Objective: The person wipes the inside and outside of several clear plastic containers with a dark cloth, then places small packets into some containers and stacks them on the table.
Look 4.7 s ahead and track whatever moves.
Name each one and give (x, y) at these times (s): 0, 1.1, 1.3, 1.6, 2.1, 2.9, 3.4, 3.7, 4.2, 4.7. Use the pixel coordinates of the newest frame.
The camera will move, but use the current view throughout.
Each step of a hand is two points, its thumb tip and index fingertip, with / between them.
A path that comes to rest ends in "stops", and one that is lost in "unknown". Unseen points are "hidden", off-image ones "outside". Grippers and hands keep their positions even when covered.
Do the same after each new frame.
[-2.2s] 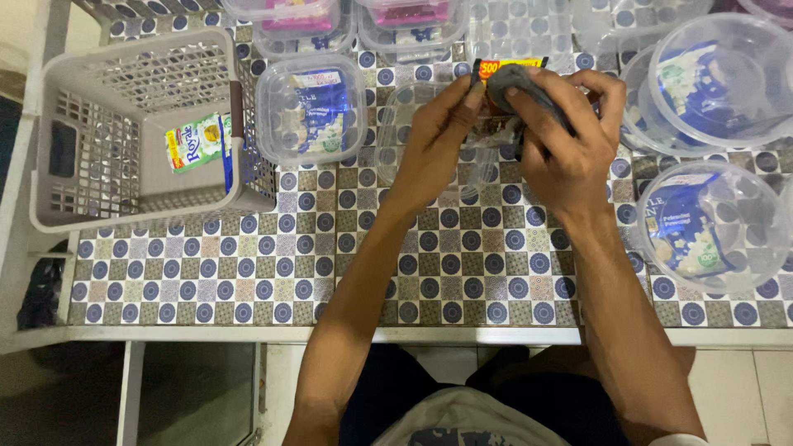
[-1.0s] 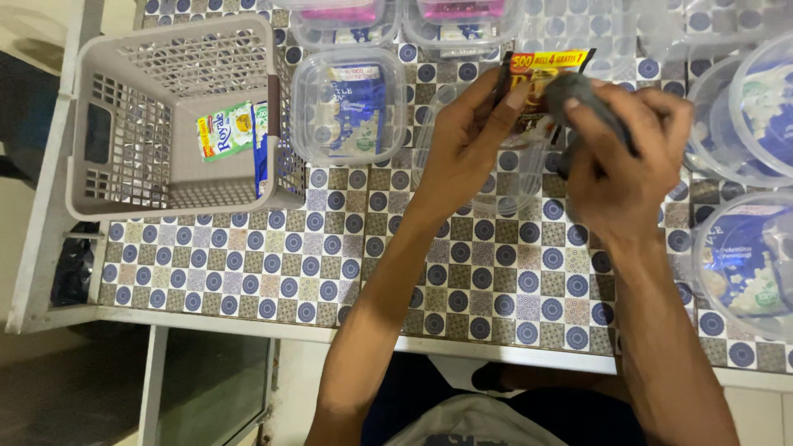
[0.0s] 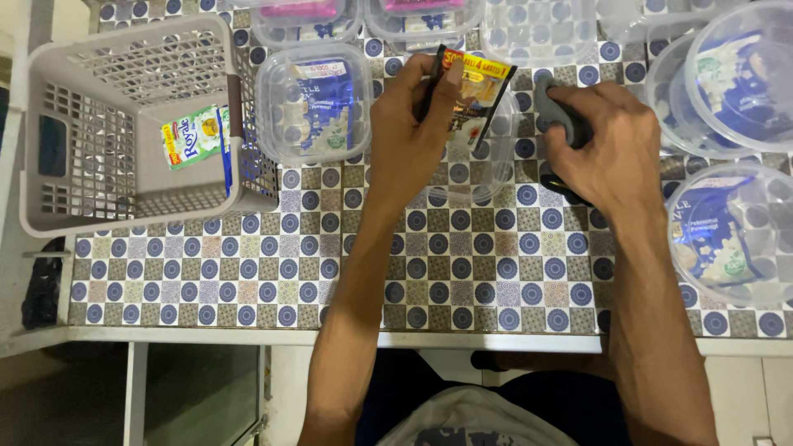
dark grey cloth: (561, 126) (566, 120) (566, 123) (568, 127) (567, 142) (571, 148) (570, 149) (568, 152) (568, 139) (609, 106)
dark brown sachet with yellow top: (468, 99) (480, 134) (485, 151) (486, 164) (476, 157) (491, 158) stops
clear square plastic lid: (540, 27) (540, 27) (540, 27) (540, 27) (540, 27) (540, 27) (545, 4) (548, 7) outside (536, 45)
left hand: (457, 71)/(457, 74) (466, 104)/(461, 77) (465, 107)/(458, 98) (469, 140)/(472, 124) (469, 140)/(458, 134) (587, 52)/outside (606, 40)/outside (613, 42)/outside (610, 19)/outside (436, 35)/outside
right hand: (557, 126)/(558, 96) (560, 124)/(559, 83) (557, 128)/(557, 85) (561, 129)/(561, 88) (556, 131)/(569, 117) (587, 112)/(586, 106) (590, 112)/(586, 106) (589, 111)/(587, 108) (563, 126)/(580, 104) (602, 101)/(621, 61)

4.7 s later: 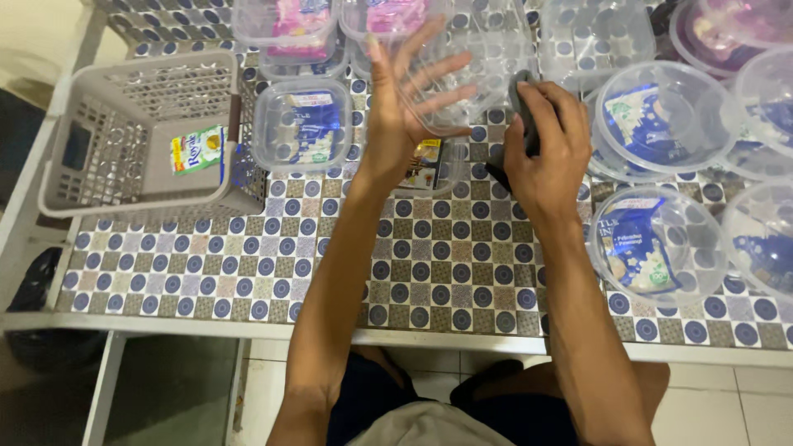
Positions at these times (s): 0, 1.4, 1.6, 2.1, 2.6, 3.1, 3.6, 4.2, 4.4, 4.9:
dark grey cloth: (523, 124) (482, 132) (478, 133) (473, 140) (478, 136) (514, 127) (500, 137) (539, 123) (537, 121) (513, 131)
clear square plastic lid: (465, 77) (482, 55) (494, 57) (498, 72) (510, 99) (523, 107) (523, 100) (539, 105) (537, 108) (535, 98)
left hand: (372, 58)/(435, 24) (443, 101)/(443, 94) (451, 105)/(447, 78) (442, 100)/(454, 77) (452, 102)/(468, 86) (463, 115)/(479, 94) (458, 110)/(472, 90) (463, 147)/(488, 105) (463, 160)/(494, 102) (464, 154)/(483, 95)
right hand: (519, 121)/(525, 87) (479, 137)/(475, 97) (475, 140)/(466, 103) (470, 148)/(455, 117) (477, 142)/(460, 113) (512, 113)/(521, 88) (492, 120)/(495, 104) (533, 108)/(544, 82) (534, 104)/(545, 81) (506, 116)/(515, 95)

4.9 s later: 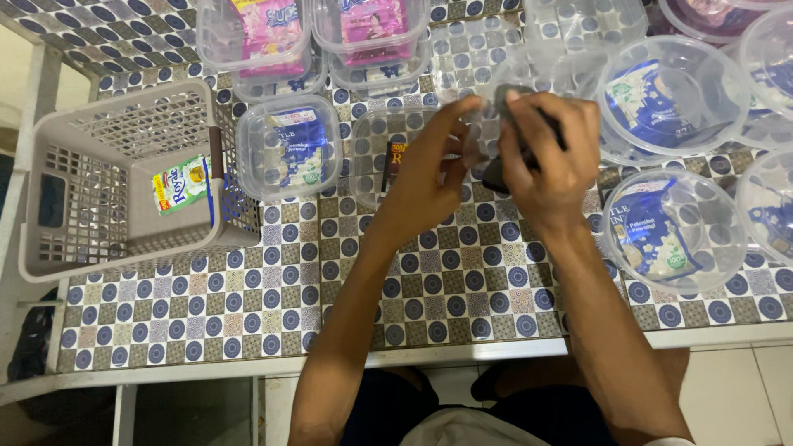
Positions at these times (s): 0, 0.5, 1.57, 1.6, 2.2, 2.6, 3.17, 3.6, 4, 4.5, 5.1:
dark grey cloth: (515, 136) (543, 117) (492, 145) (495, 143) (481, 156) (491, 149) (501, 140) (482, 161) (506, 134) (540, 120) (506, 133)
clear square plastic lid: (535, 99) (534, 103) (517, 85) (519, 83) (488, 84) (495, 94) (498, 99) (492, 79) (510, 106) (513, 97) (482, 71)
left hand: (464, 162)/(480, 101) (471, 146)/(482, 102) (455, 140)/(459, 92) (456, 141)/(460, 93) (446, 135)/(440, 87) (452, 140)/(456, 93) (453, 142)/(458, 93) (439, 136)/(437, 89) (465, 168)/(468, 120) (439, 167)/(458, 121) (437, 144)/(429, 100)
right hand: (506, 120)/(516, 99) (535, 106)/(539, 80) (491, 136)/(487, 114) (493, 134)/(489, 112) (482, 150)/(467, 115) (495, 135)/(482, 105) (500, 126)/(491, 97) (476, 148)/(461, 123) (506, 123)/(498, 92) (540, 107)/(545, 68) (506, 125)/(506, 90)

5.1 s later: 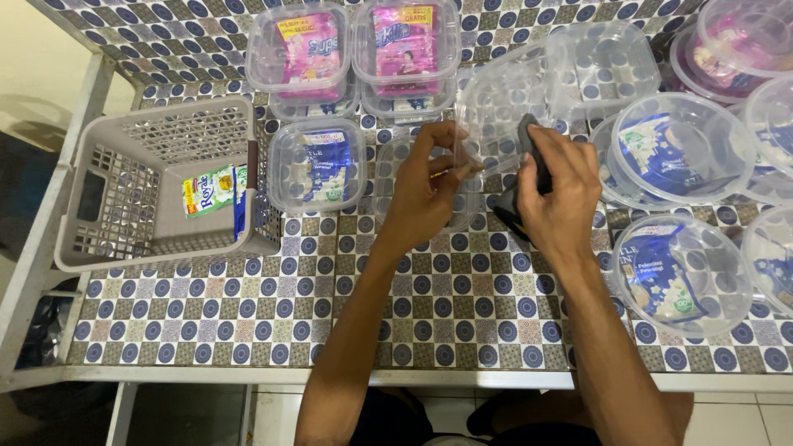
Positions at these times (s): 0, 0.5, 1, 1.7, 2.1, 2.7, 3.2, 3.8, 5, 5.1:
dark grey cloth: (530, 167) (492, 188) (549, 165) (530, 167) (545, 162) (513, 177) (544, 169) (518, 180) (534, 175) (538, 175)
clear square plastic lid: (512, 109) (511, 104) (514, 129) (535, 128) (540, 130) (517, 113) (536, 126) (519, 113) (519, 117) (524, 119)
left hand: (463, 171)/(460, 131) (464, 171)/(462, 132) (465, 179)/(474, 114) (470, 189)/(492, 122) (472, 184)/(490, 122) (447, 178)/(467, 115) (471, 183)/(489, 124) (453, 171)/(466, 110) (455, 178)/(473, 115) (465, 177)/(478, 116)
right hand: (530, 160)/(533, 128) (491, 182)/(487, 154) (552, 152)/(561, 124) (534, 157)/(536, 128) (548, 147)/(554, 122) (521, 168)/(513, 141) (549, 154)/(550, 130) (519, 170)/(513, 142) (533, 162)/(530, 140) (540, 159)/(538, 140)

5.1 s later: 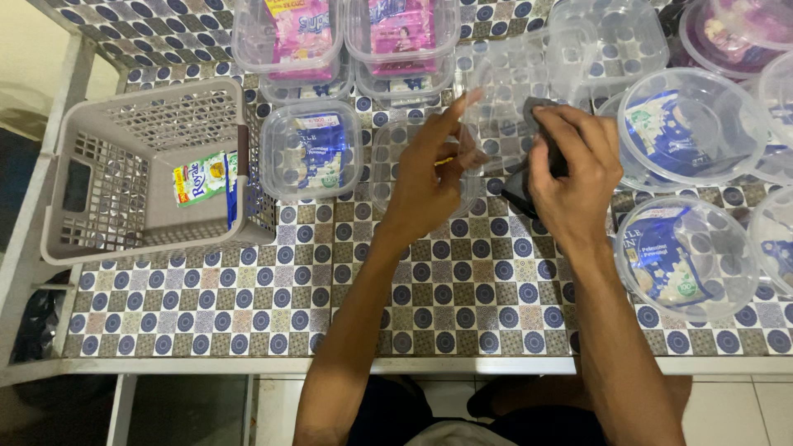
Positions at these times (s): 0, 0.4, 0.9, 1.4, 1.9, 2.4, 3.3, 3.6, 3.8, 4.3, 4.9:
dark grey cloth: (540, 155) (542, 147) (550, 140) (566, 134) (550, 127) (587, 124) (536, 136) (515, 145) (494, 154) (479, 162) (498, 161)
clear square plastic lid: (525, 95) (547, 122) (550, 123) (561, 120) (555, 112) (557, 114) (496, 70) (487, 67) (489, 63) (492, 65) (537, 86)
left hand: (464, 159)/(477, 93) (472, 176)/(502, 108) (471, 178)/(498, 106) (480, 182)/(509, 111) (475, 180)/(500, 106) (477, 169)/(500, 107) (461, 137)/(442, 77) (460, 134)/(437, 76) (461, 134)/(438, 76) (458, 128)/(442, 76) (470, 144)/(482, 101)
right hand: (542, 138)/(541, 117) (545, 134)/(548, 112) (557, 126)/(562, 102) (575, 119)/(586, 92) (557, 138)/(563, 84) (593, 129)/(609, 76) (542, 141)/(548, 93) (521, 149)/(521, 103) (500, 158)/(494, 115) (482, 177)/(470, 136) (505, 164)/(494, 127)

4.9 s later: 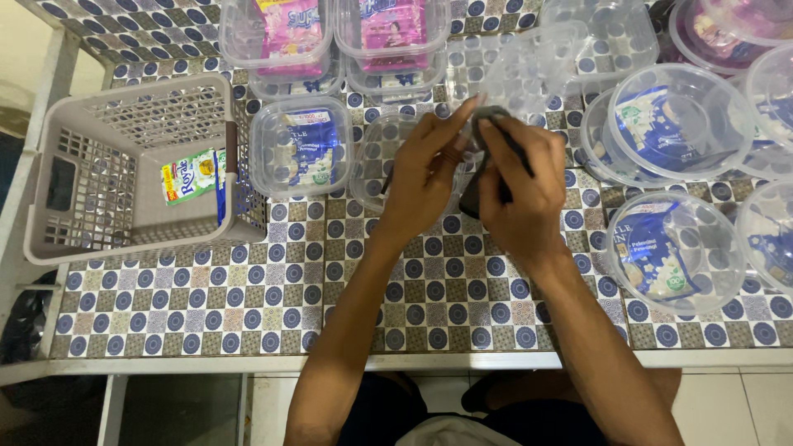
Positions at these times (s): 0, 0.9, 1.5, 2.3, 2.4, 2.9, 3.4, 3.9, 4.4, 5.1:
dark grey cloth: (489, 159) (540, 136) (546, 137) (484, 165) (489, 166) (537, 161) (537, 185) (538, 163) (486, 181) (510, 165)
clear square plastic lid: (527, 84) (531, 116) (508, 86) (489, 65) (497, 66) (535, 95) (487, 86) (476, 76) (488, 77) (468, 88)
left hand: (461, 142)/(473, 99) (443, 171)/(478, 110) (436, 145)/(454, 106) (464, 137)/(456, 107) (472, 143)/(466, 113) (506, 178)/(508, 145) (423, 115)/(430, 90) (440, 127)/(431, 96) (460, 139)/(455, 119) (415, 118)/(407, 82)
right hand: (496, 162)/(485, 125) (551, 131)/(564, 79) (551, 131)/(569, 87) (469, 174)/(480, 128) (478, 166)/(488, 124) (555, 128)/(564, 109) (562, 124)/(561, 102) (547, 127)/(559, 109) (481, 159)/(482, 129) (517, 144)/(514, 122)

